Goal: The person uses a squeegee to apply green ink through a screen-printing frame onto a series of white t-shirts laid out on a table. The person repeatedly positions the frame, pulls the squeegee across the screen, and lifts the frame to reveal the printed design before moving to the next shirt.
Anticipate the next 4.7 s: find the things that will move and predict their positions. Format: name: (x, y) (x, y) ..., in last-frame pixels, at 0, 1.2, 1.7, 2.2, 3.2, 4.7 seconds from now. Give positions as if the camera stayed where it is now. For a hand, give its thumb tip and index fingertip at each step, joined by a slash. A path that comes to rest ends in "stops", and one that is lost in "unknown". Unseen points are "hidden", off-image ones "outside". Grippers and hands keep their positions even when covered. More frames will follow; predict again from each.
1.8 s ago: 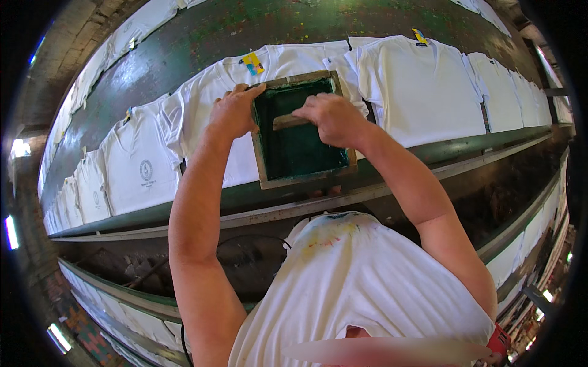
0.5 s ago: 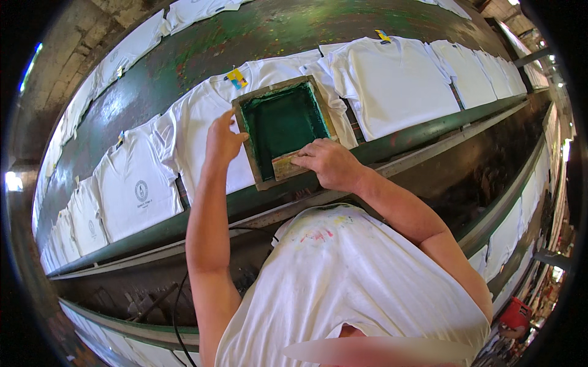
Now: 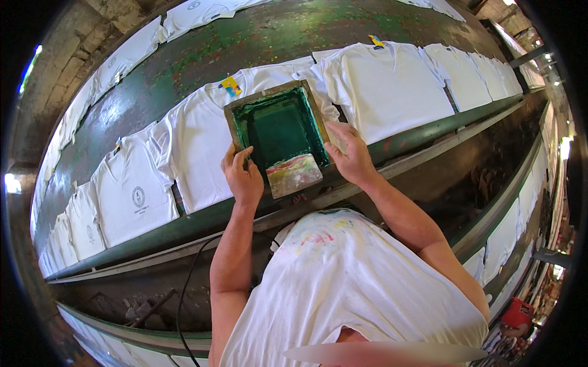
wooden screen-printing frame with green mesh: (279, 138) (433, 103) (420, 96) (418, 96) (418, 95) (421, 98)
paint-stained wooden squeegee: (294, 175) (294, 175) (294, 175) (294, 175) (294, 175) (402, 80)
left hand: (248, 165)/(249, 147) (414, 121)/(417, 109) (401, 117)/(402, 110) (398, 119)/(400, 112) (396, 117)/(396, 111) (384, 90)/(386, 68)
right hand: (324, 148)/(325, 127) (455, 118)/(451, 110) (442, 114)/(439, 102) (440, 117)/(437, 102) (435, 117)/(436, 101) (425, 81)/(416, 74)

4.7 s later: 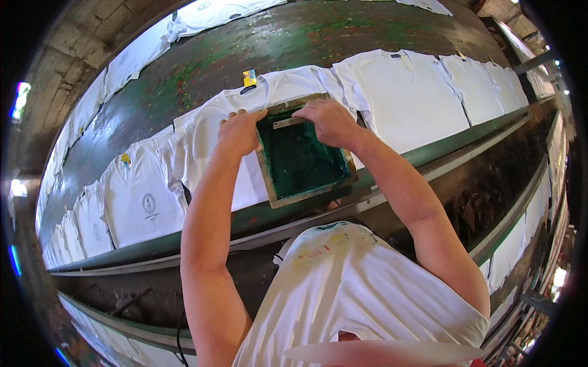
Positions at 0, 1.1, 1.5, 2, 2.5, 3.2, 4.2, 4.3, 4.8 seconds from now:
wooden screen-printing frame with green mesh: (303, 150) (302, 149) (300, 149) (303, 149) (299, 149) (302, 145) (388, 118) (412, 116) (443, 112)
paint-stained wooden squeegee: (294, 121) (294, 123) (310, 174) (296, 133) (311, 186) stops
left hand: (256, 143)/(264, 112) (253, 152)/(260, 114) (255, 152)/(263, 115) (255, 150)/(264, 114) (259, 152)/(250, 129) (265, 170)/(264, 154) (337, 149)/(336, 140) (373, 142)/(372, 132) (425, 131)/(427, 121)
right hand: (314, 122)/(298, 116) (315, 129)/(298, 124) (333, 174)/(316, 169) (321, 134)/(302, 131) (327, 193)/(311, 183) (350, 196)/(344, 189) (416, 141)/(410, 125) (436, 138)/(431, 124) (466, 127)/(461, 120)

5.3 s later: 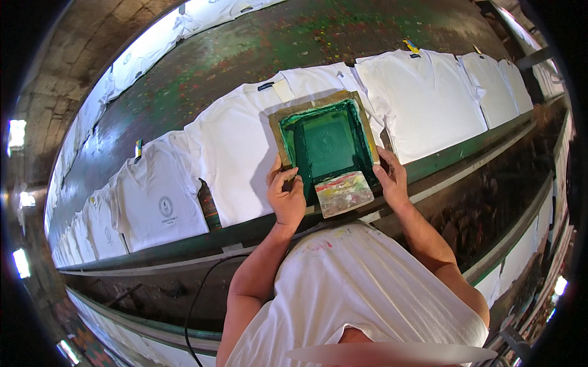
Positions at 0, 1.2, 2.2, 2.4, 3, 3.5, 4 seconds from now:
paint-stained wooden squeegee: (344, 194) (336, 186) (323, 149) (327, 170) (334, 149) (313, 133) (322, 159)
left hand: (297, 178)/(295, 170) (295, 178)/(292, 173) (285, 178)/(287, 163) (282, 174)/(286, 159) (288, 167)/(289, 153) (280, 176)/(282, 158) (282, 175)/(283, 158)
right hand: (373, 166)/(375, 150) (356, 198)/(341, 185) (345, 147)/(327, 142) (351, 174)/(333, 165) (354, 150)/(339, 147) (341, 138)/(321, 130) (351, 152)/(334, 153)

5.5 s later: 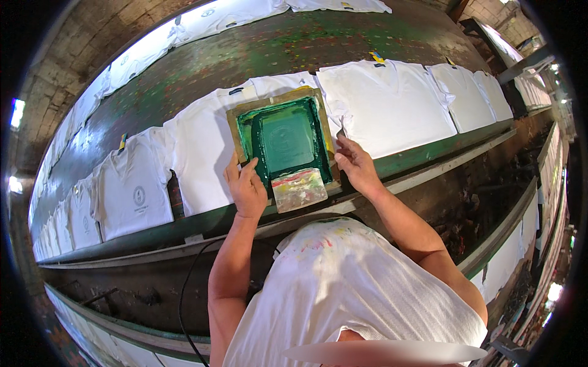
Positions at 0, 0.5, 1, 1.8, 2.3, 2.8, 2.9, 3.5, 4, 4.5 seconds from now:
wooden screen-printing frame with green mesh: (285, 146) (307, 137) (417, 120) (416, 118) (415, 118) (413, 118) (412, 118) (413, 118) (414, 120) (411, 122)
paint-stained wooden squeegee: (299, 189) (299, 189) (299, 189) (299, 189) (299, 189) (299, 189) (299, 189) (394, 156) (405, 130) (383, 112)
left hand: (251, 174)/(256, 160) (266, 165)/(265, 153) (396, 139)/(399, 125) (400, 136)/(404, 128) (396, 137)/(398, 129) (393, 136)/(396, 129) (393, 137)/(395, 129) (386, 117)/(388, 89) (389, 117)/(388, 87) (383, 120)/(384, 87)
right hand: (334, 156)/(336, 138) (353, 154)/(352, 135) (445, 135)/(442, 125) (443, 131)/(440, 122) (439, 133)/(438, 121) (436, 132)/(437, 121) (435, 132)/(436, 121) (443, 151)/(438, 138) (440, 125)/(433, 121) (427, 111)/(418, 103)

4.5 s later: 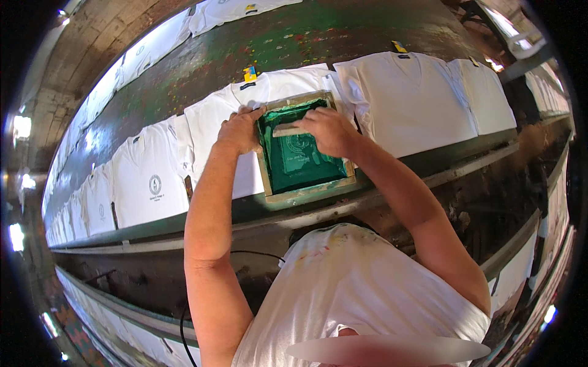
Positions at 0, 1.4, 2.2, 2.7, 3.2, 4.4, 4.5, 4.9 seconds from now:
wooden screen-printing frame with green mesh: (303, 147) (304, 149) (301, 142) (299, 141) (401, 139) (477, 127) (479, 127) (494, 153)
paint-stained wooden squeegee: (295, 128) (302, 146) (304, 178) (459, 144) stops
left hand: (254, 151)/(263, 108) (256, 152)/(264, 108) (261, 154)/(253, 136) (268, 171)/(270, 157) (368, 152)/(370, 144) (468, 135)/(468, 132) (469, 136)/(470, 132) (480, 155)/(482, 151)
right hand: (316, 133)/(299, 125) (322, 140)/(305, 136) (325, 187)/(306, 178) (347, 147)/(347, 131) (448, 163)/(440, 151) (499, 152)/(491, 142) (501, 153)/(493, 143) (511, 181)/(506, 172)

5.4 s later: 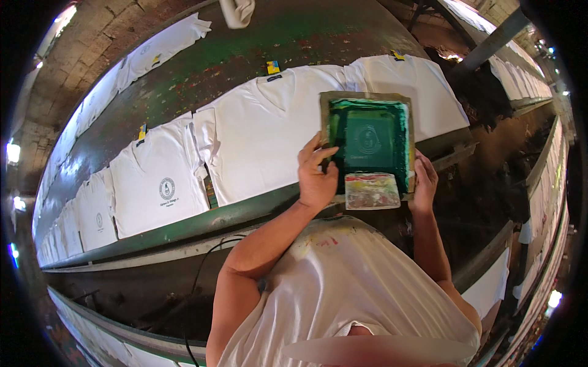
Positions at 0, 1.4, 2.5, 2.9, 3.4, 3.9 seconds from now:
wooden screen-printing frame with green mesh: (367, 145) (162, 198) (325, 134) stops
paint-stained wooden squeegee: (372, 191) (372, 191) (372, 191) (372, 191) (372, 191) (337, 164)
left hand: (330, 165)/(335, 148) (166, 247)/(151, 246) (299, 161)/(298, 152) (296, 163)/(295, 155) (293, 164)/(290, 156) (294, 161)/(289, 148)
right hand: (418, 161)/(413, 151) (366, 106)/(367, 106) (369, 149)/(370, 132) (365, 152)/(367, 134) (363, 153)/(364, 132) (351, 175)/(339, 163)

